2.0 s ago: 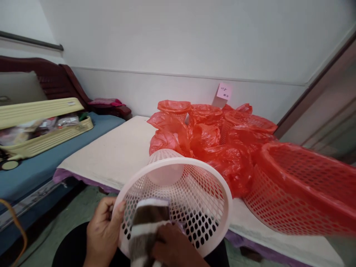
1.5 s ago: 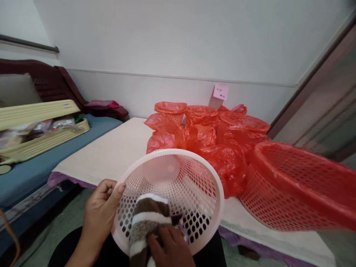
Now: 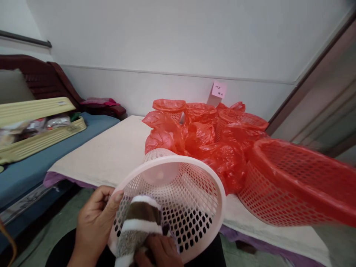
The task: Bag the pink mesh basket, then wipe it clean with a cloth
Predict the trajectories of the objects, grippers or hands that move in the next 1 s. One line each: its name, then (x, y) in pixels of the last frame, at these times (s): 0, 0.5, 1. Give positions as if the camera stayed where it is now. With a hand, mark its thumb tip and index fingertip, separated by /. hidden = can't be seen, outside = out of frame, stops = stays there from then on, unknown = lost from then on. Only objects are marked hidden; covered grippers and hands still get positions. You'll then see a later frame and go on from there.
pink mesh basket: (168, 205) (172, 198) (169, 210)
brown and white striped cloth: (140, 225) (138, 221) (148, 207)
left hand: (123, 189)/(119, 197) (125, 201)/(121, 205) (114, 210)/(112, 210)

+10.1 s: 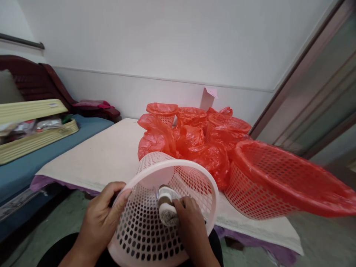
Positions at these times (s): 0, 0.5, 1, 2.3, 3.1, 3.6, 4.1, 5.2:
pink mesh basket: (164, 209) (167, 209) (162, 211) (165, 216) (162, 212) (161, 212) (177, 213) (174, 210)
brown and white striped cloth: (167, 205) (140, 202) (171, 191) (128, 231) (136, 231) (135, 227) (141, 225) (151, 233)
left hand: (130, 192)/(130, 191) (142, 185)/(143, 187) (137, 185)/(138, 184) (111, 215)/(111, 207) (119, 197)/(121, 189) (118, 187)/(118, 183) (129, 210)/(131, 200) (130, 194)/(133, 183)
right hand: (177, 214)/(170, 207) (140, 203)/(137, 193) (177, 191)/(176, 189) (131, 251)/(129, 240) (134, 263)/(134, 252) (134, 248)/(133, 244) (123, 250)/(127, 221) (160, 259)/(160, 251)

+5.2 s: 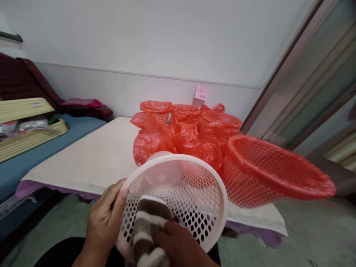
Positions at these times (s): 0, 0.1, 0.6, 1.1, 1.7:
brown and white striped cloth: (150, 230) (154, 233) (182, 218) (140, 226) (148, 224)
right hand: (160, 254)/(159, 246) (165, 256)/(167, 253) (193, 218)/(189, 221) (140, 247)/(137, 236) (151, 239)/(148, 232)

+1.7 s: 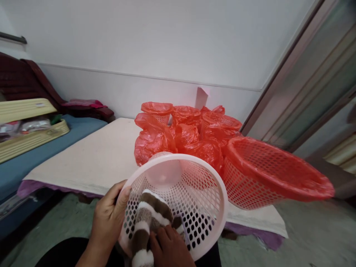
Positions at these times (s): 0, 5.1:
pink mesh basket: (174, 205) (160, 211)
left hand: (130, 188)/(131, 182) (111, 198)/(115, 190)

